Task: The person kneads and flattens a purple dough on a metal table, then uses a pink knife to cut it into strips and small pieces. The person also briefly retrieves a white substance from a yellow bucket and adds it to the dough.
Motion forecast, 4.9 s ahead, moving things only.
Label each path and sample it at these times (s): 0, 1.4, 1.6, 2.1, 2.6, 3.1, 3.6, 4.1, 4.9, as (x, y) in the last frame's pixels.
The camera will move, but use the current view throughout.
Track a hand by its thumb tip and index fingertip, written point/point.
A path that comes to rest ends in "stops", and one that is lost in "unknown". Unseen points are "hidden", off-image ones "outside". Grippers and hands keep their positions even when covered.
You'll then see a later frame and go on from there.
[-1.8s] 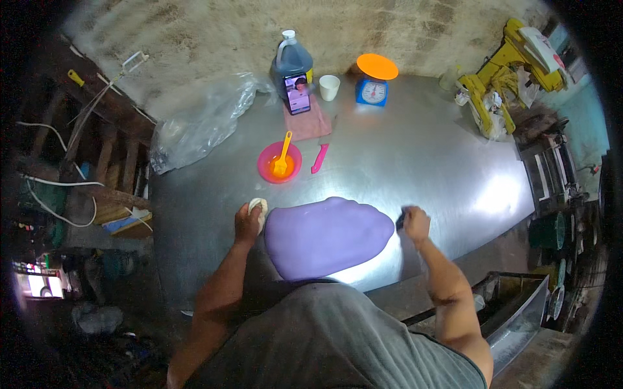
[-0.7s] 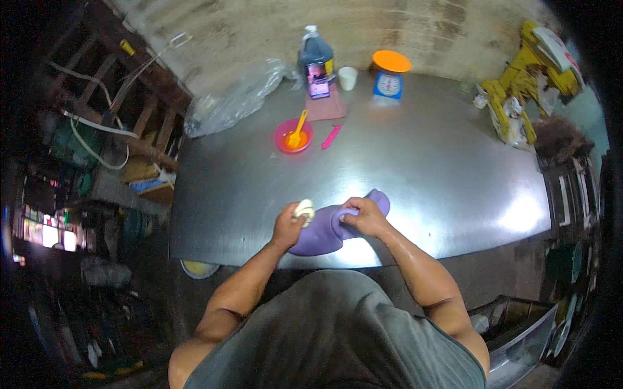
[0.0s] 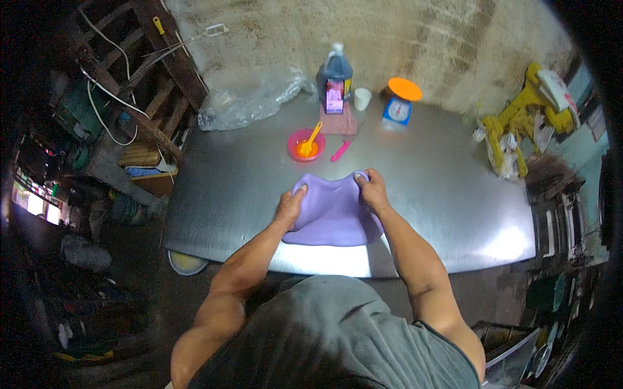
purple dough: (333, 212) (338, 227) (335, 229) (336, 247) (325, 248) (418, 256) (538, 282) (547, 264) (568, 239)
left hand: (312, 190)/(312, 192) (312, 223)/(314, 218) (311, 212)/(316, 196) (296, 262)/(295, 262) (297, 239)/(297, 238) (430, 251)/(435, 232) (561, 262)/(561, 245) (551, 248)/(546, 255) (569, 227)/(567, 231)
right hand: (356, 175)/(358, 176) (354, 232)/(354, 226) (364, 217)/(367, 204) (373, 272)/(377, 265) (346, 256)/(356, 242) (408, 278)/(413, 266) (516, 306)/(520, 282) (540, 282)/(542, 274) (566, 249)/(566, 251)

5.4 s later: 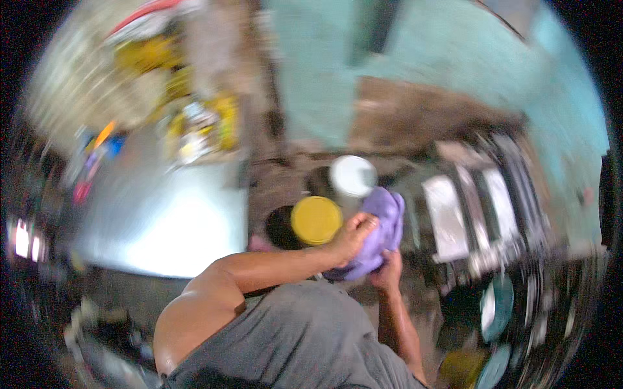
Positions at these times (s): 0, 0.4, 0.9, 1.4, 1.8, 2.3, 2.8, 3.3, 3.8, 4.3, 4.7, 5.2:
purple dough: (378, 233) (244, 253) (116, 283) (85, 257) (65, 235) (78, 224) stops
white dough lump: hidden (234, 235) (112, 282) (86, 259) (66, 241) (77, 232) (76, 235) (78, 229) (80, 210) (72, 244) hidden hidden
left hand: (372, 220)/(373, 220) (195, 245)/(211, 237) (102, 293)/(114, 281) (76, 271)/(81, 262) (57, 252)/(59, 244) (77, 242)/(75, 237) (73, 231)/(73, 230) (75, 222)/(77, 223) (79, 207)/(81, 207) (75, 249)/(74, 229) (77, 255)/(82, 253) (38, 263)/(50, 273)
right hand: (381, 250)/(379, 235) (279, 230)/(266, 223) (117, 257)/(113, 261) (88, 239)/(89, 239) (68, 218)/(70, 219) (83, 223)/(85, 219) (85, 226)/(85, 225) (92, 232)/(93, 230) (84, 240)/(86, 239) (71, 240)/(73, 238) unknown

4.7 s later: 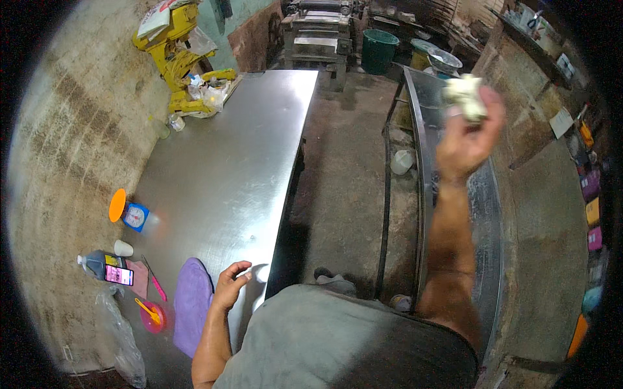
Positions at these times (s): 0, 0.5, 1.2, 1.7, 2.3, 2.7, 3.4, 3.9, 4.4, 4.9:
purple dough: (193, 305) (193, 305) (193, 305) (200, 315) (195, 329) stops
pink bowl with yellow brush: (153, 317) (153, 317) (153, 317) (153, 317) (153, 317) (153, 317) (139, 316) (131, 316) stops
left hand: (250, 277)/(248, 266) (245, 367)/(280, 342) (240, 377)/(238, 360) (206, 335)/(211, 336) (199, 355)/(194, 352) (163, 330)/(167, 329) (148, 324)/(149, 326) (214, 338)/(194, 337) (214, 315)/(193, 316) (207, 322)/(185, 324)
right hand: (449, 105)/(473, 87) (355, 173)/(358, 167) (233, 251)/(231, 241) (201, 288)/(204, 280) (213, 297)/(203, 287) (228, 261)/(228, 242) (229, 262)/(229, 242) (226, 263)/(225, 243) (226, 266)/(227, 245) (276, 241)/(276, 238)

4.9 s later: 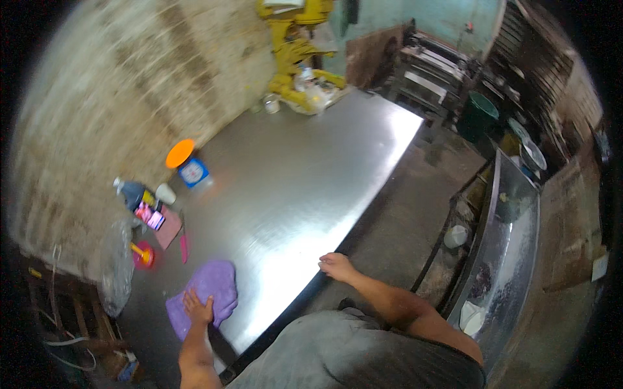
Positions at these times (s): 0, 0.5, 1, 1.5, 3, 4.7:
left hand: (212, 299)/(190, 290) (267, 218)/(257, 207) (347, 96)/(345, 95) (445, 36)/(452, 36) (405, 13)/(399, 13) (361, 127)/(356, 133)
right hand: (318, 264)/(319, 260) (403, 244)/(402, 246) (439, 244)/(441, 247) (458, 197)/(459, 203) (417, 98)/(418, 100) (384, 109)/(377, 106)

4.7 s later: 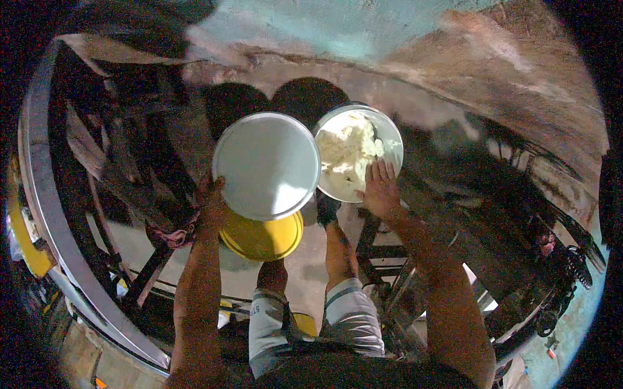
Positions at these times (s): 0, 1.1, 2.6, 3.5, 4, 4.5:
white bucket lid: (266, 165) (273, 159) (341, 216) hidden hidden hidden
left hand: (226, 179)/(220, 166) (230, 174)/(229, 162) (235, 274)/(229, 266) (226, 346)/(227, 341) (159, 338)/(161, 334) (116, 310)/(116, 306)
right hand: (358, 192)/(371, 166) (352, 193)/(364, 192) (326, 226)/(326, 233) (160, 377)/(159, 375) (99, 346)/(99, 344) (66, 315)/(67, 314)

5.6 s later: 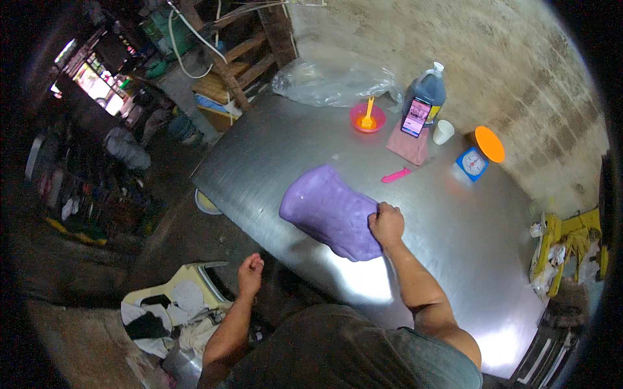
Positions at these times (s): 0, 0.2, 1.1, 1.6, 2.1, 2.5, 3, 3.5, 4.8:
left hand: (262, 261)/(258, 254) (270, 221)/(266, 212) (310, 173)/(311, 164) (376, 214)/(371, 190) (309, 232)/(317, 204) (283, 200)/(282, 182) (329, 206)/(333, 182) (360, 201)/(362, 190) (311, 208)/(301, 184)
right hand: (373, 217)/(377, 213) (333, 230)/(335, 215) (288, 214)/(303, 195) (354, 282)/(367, 267) (343, 234)/(370, 219) (316, 197)/(338, 181) (332, 257)/(347, 234) (343, 218)/(369, 198) (322, 244)/(332, 222)

